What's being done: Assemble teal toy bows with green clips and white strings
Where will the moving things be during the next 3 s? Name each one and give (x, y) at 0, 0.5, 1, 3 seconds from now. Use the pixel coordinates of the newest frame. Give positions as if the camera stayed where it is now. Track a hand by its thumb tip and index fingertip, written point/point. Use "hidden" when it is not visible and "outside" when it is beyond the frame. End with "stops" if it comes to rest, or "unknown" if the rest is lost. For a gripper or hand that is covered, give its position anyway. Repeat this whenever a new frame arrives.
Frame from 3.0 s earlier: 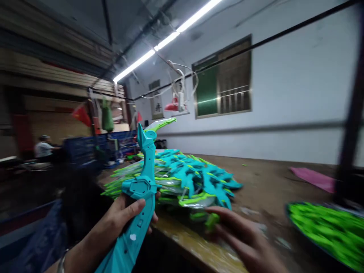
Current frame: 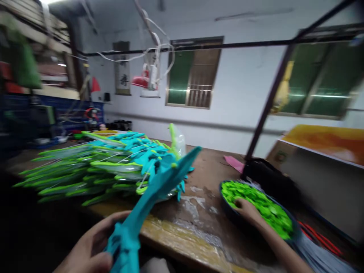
teal toy bow with green tips: (126, 235) (130, 224) (119, 234) outside
green plastic clip: hidden (162, 230) (121, 248) outside
left hand: (116, 249)/(129, 214) (126, 230)/(127, 208) (114, 241)/(121, 218) outside/(155, 271)
right hand: (230, 203)/(233, 206) (173, 228)/(170, 221) (130, 242)/(126, 252) outside

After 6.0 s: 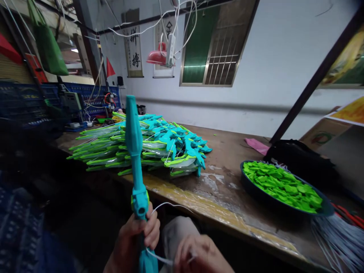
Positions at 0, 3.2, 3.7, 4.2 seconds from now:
teal toy bow with green tips: (140, 203) (159, 229) (115, 220) (121, 218)
white bow string: (171, 231) hidden hidden (128, 197)
left hand: (146, 221)/(149, 221) (108, 210)/(129, 201) (109, 166)/(114, 170) (114, 199)/(128, 208)

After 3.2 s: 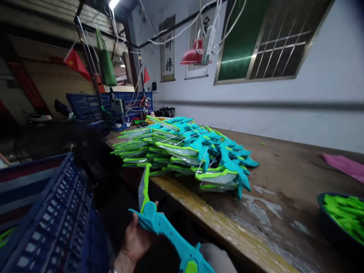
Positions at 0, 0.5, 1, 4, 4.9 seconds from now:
teal toy bow with green tips: (185, 253) (141, 224) (147, 230) hidden hidden
left hand: (135, 211)/(155, 207) (140, 168)/(144, 172) (142, 207)/(154, 219) unknown

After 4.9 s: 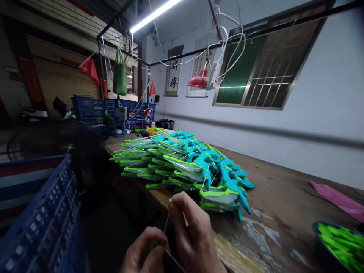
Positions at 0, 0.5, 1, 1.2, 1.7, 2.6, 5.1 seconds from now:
teal toy bow with green tips: hidden hidden outside outside outside outside (153, 142)
white bow string: (167, 226) (173, 254) (172, 264) (173, 262) (177, 258) (175, 258) hidden
right hand: (174, 209)/(173, 223) (169, 255)/(176, 255) (172, 265)/outside (181, 266)/(179, 272) (184, 258)/(183, 269) (183, 268)/(174, 266) unknown

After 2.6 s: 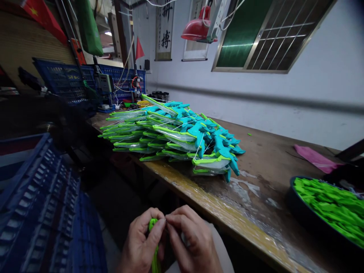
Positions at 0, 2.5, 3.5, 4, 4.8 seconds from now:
teal toy bow with green tips: (154, 250) (137, 110) hidden hidden hidden
teal toy bow with green tips: hidden hidden outside hidden (210, 190)
left hand: (165, 217)/(164, 233) (103, 101)/(106, 104) outside unknown

